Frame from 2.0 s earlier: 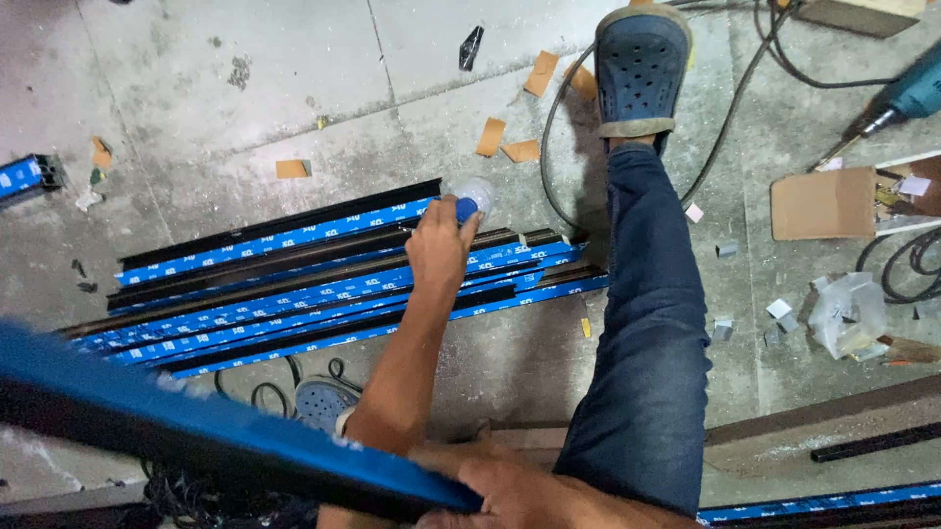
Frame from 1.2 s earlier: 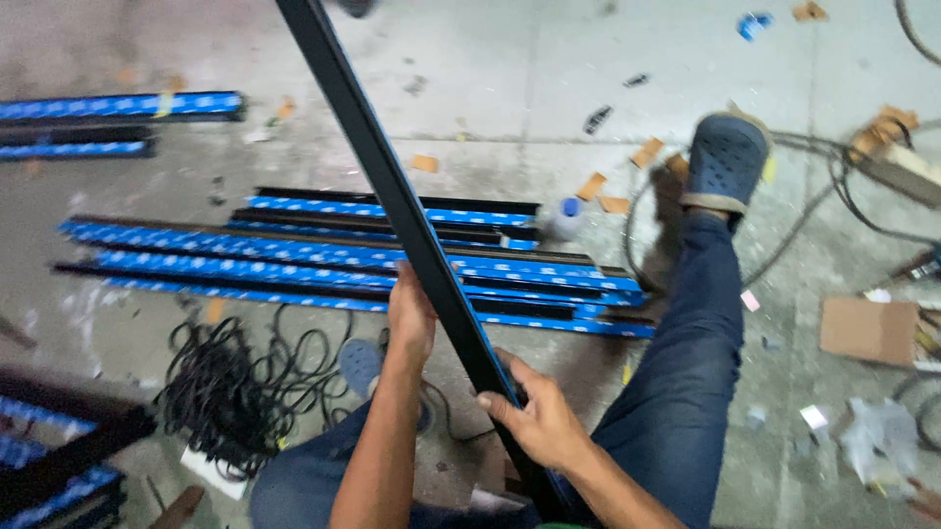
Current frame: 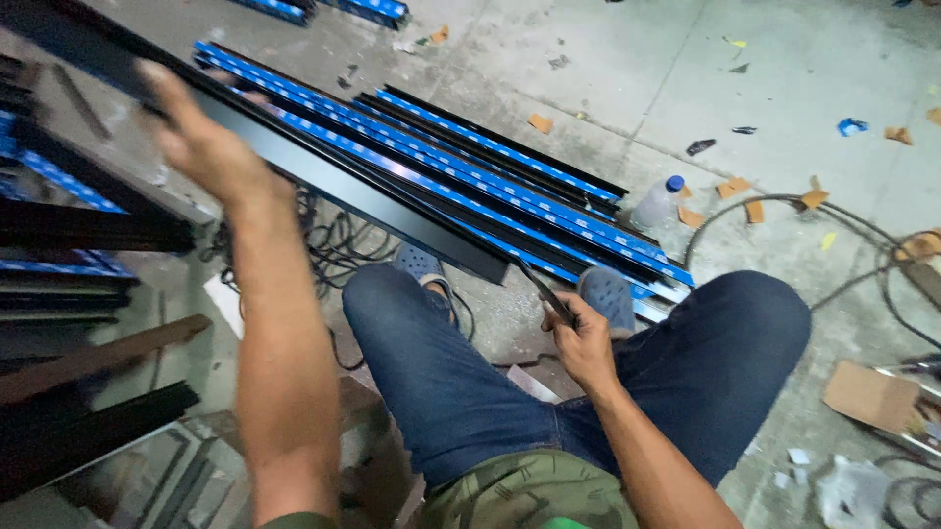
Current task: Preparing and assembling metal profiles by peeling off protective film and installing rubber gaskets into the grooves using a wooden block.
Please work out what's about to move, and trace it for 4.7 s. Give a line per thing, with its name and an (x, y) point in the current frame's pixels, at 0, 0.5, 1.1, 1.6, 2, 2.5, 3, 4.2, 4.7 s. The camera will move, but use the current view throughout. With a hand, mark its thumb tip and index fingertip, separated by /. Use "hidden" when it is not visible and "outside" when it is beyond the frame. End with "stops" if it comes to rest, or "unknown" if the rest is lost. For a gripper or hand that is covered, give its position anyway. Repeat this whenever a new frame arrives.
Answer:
black metal profile with blue film: (235, 132) outside (69, 93) (333, 161) (383, 219) (399, 238) (404, 230) (499, 219) (247, 82)
black rubber gasket strip: (547, 294) (451, 276) (475, 261) (492, 338) (377, 136) (405, 188) (428, 225) (547, 166) (474, 273)
left hand: (158, 81)/(135, 73) outside outside (361, 189)/(337, 177) (418, 243)/(410, 241) (421, 244)/(411, 240) (421, 253)/(416, 239) (499, 247)/(482, 251) (320, 121)/(261, 96)
right hand: (550, 310)/(544, 298) (489, 309)/(503, 270) (481, 262)/(466, 257) (463, 223)/(457, 192) (372, 159)/(370, 107) (410, 188)/(400, 182) (430, 241)/(432, 218) (540, 206)/(547, 205) (473, 282)/(465, 247)

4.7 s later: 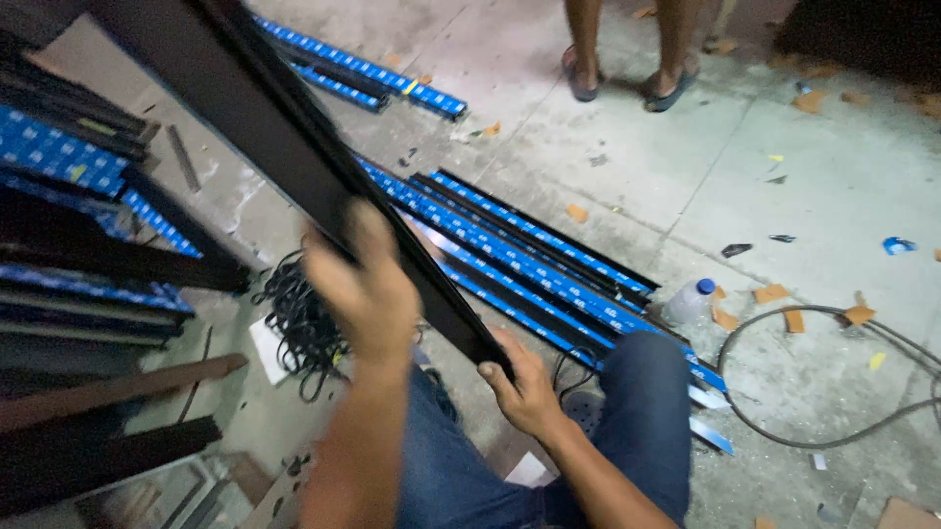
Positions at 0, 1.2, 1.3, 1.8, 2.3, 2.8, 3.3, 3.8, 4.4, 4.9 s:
black metal profile with blue film: (324, 184) (246, 162) (219, 151) (222, 160) (201, 169) (355, 290) (401, 288) (408, 289) (408, 301) (401, 318)
clear plastic bottle with blue cap: (688, 301) (688, 301) (688, 301) (688, 301) (688, 301) (688, 301) (685, 299) (702, 281) (690, 346) (533, 419)
black rubber gasket strip: (493, 350) hidden hidden (450, 380) (533, 419) (518, 376) stops
left hand: (375, 224)/(333, 200) (237, 119)/(228, 137) (194, 114)/(196, 118) (168, 99)/(174, 95) (135, 243)/(160, 240) (333, 247)/(351, 258) (390, 265)/(407, 281) (404, 268)/(405, 279) (420, 291)/(408, 286) (419, 308)/(383, 295)

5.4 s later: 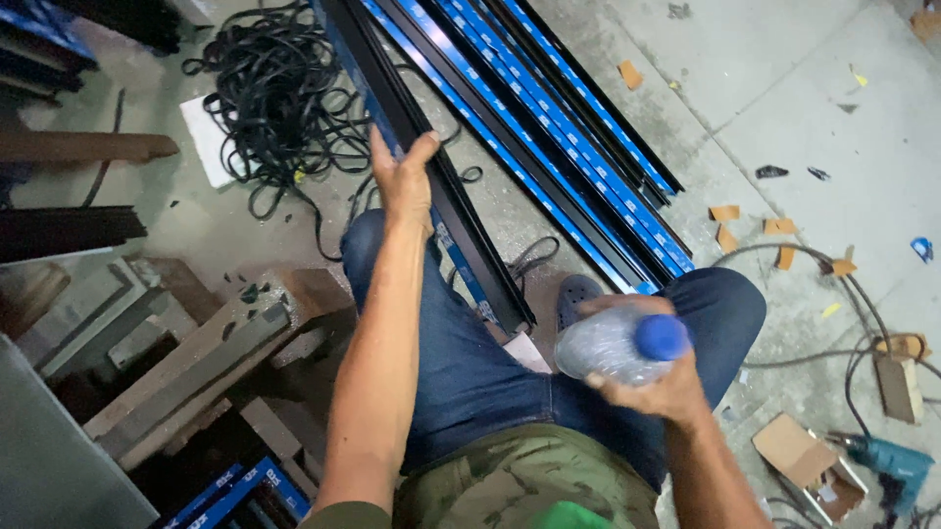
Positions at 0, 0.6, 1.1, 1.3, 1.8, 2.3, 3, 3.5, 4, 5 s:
black metal profile with blue film: (415, 147) (429, 146) (420, 133) (416, 144) (397, 127) (393, 129) (403, 133) (410, 132) stops
clear plastic bottle with blue cap: (617, 345) (557, 342) (575, 338) (567, 329) (636, 287) (615, 285) (616, 280) (620, 276) (624, 273) (632, 273)
left hand: (432, 137)/(394, 115) (441, 127)/(429, 127) (424, 117)/(416, 111) (420, 127)/(388, 150) (397, 105)/(359, 118) (393, 113)/(356, 128) (397, 110)/(365, 126) (400, 109)/(376, 125) stops
right hand: (573, 389)/(595, 314) (548, 387)/(538, 318) (541, 375)/(561, 298) (540, 363)/(553, 292) (617, 334)/(643, 249) (614, 325)/(623, 251) (615, 324)/(627, 242) (629, 320)/(635, 241) (632, 318)/(642, 238) (640, 318)/(657, 241)

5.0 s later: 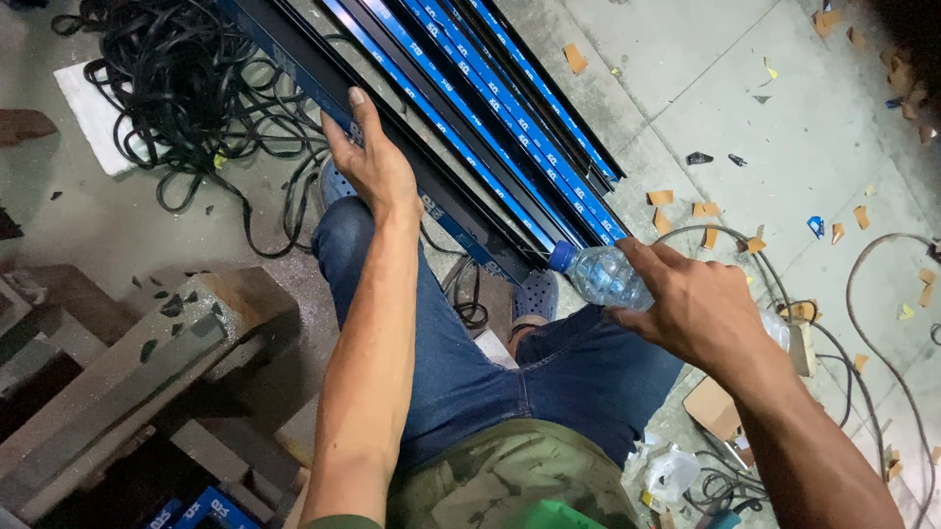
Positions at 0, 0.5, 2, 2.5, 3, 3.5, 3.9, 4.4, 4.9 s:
black metal profile with blue film: (365, 118) (347, 121) (370, 91) outside (338, 52) (317, 141) (327, 131) stops
clear plastic bottle with blue cap: (606, 275) (718, 300) hidden hidden hidden hidden (673, 399) stops
black rubber gasket strip: (468, 298) (468, 298) (468, 298) (460, 275) (469, 216) (538, 263) (522, 300) (529, 303) (529, 302)
left hand: (354, 98)/(322, 112) (336, 83)/(350, 99) (341, 21)/(366, 46) outside/(344, 2) outside/(315, 8) (292, 109)/(322, 125) (294, 108)/(314, 121) (303, 106)/(323, 116) (299, 111)/(314, 119)
right hand: (610, 316)/(624, 239) (686, 315)/(756, 262) (758, 270)/(759, 265) (467, 293)/(464, 286) (465, 226)/(466, 196) (543, 273)/(543, 255) (524, 309)/(528, 298) (531, 302)/(532, 296) (533, 303)/(535, 303)

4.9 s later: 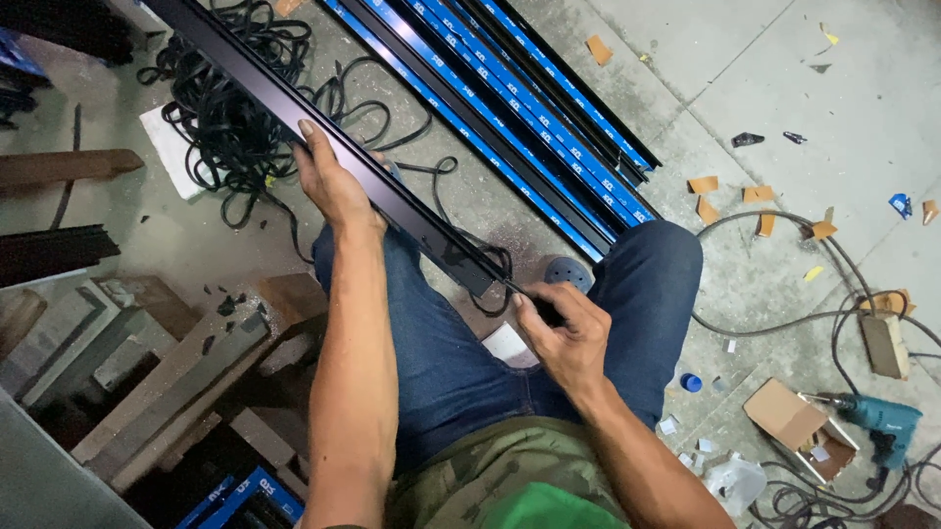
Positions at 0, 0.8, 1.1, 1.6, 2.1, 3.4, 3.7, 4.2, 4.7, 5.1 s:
black metal profile with blue film: (331, 140) (326, 138) (314, 120) (303, 43) outside outside outside outside outside outside
black rubber gasket strip: (520, 292) (491, 286) (429, 320) hidden hidden (588, 517) (522, 375) (492, 376) hidden hidden
left hand: (297, 127)/(316, 134) (311, 94)/(299, 121) (312, 132)/(305, 131) (393, 164)/(359, 138) (457, 148)/(400, 97) (435, 104)/(381, 52) outside outside outside outside
right hand: (519, 292)/(521, 292) (492, 280)/(501, 276) (497, 282)/(503, 283) (465, 226)/(471, 225) (484, 163)/(484, 169) (483, 251)/(480, 226) (486, 273)/(480, 271) (467, 297)/(471, 304) (532, 231)/(535, 203) (522, 235)/(488, 235)

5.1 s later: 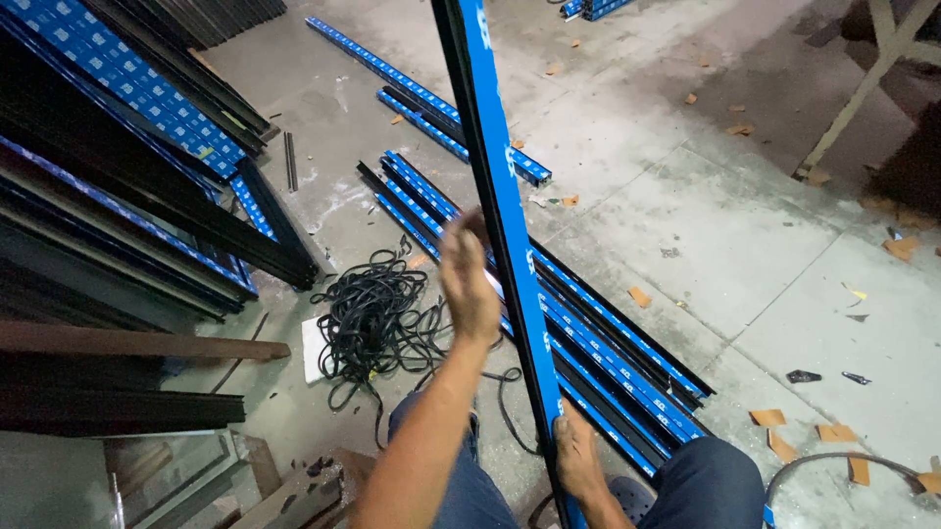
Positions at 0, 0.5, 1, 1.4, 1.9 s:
black metal profile with blue film: (507, 235) (489, 247) (484, 250) (539, 316) (518, 339)
black rubber gasket strip: (515, 419) (444, 132) (447, 180) (538, 360) (473, 407)
left hand: (467, 239)/(478, 211) (440, 105)/(435, 130) (452, 183)/(446, 205) (534, 344)/(535, 350) (549, 389)/(538, 379)
right hand: (558, 414)/(535, 417) (557, 431)/(543, 435) (551, 425)/(541, 432) (552, 344)/(551, 358) (535, 339)/(535, 312)

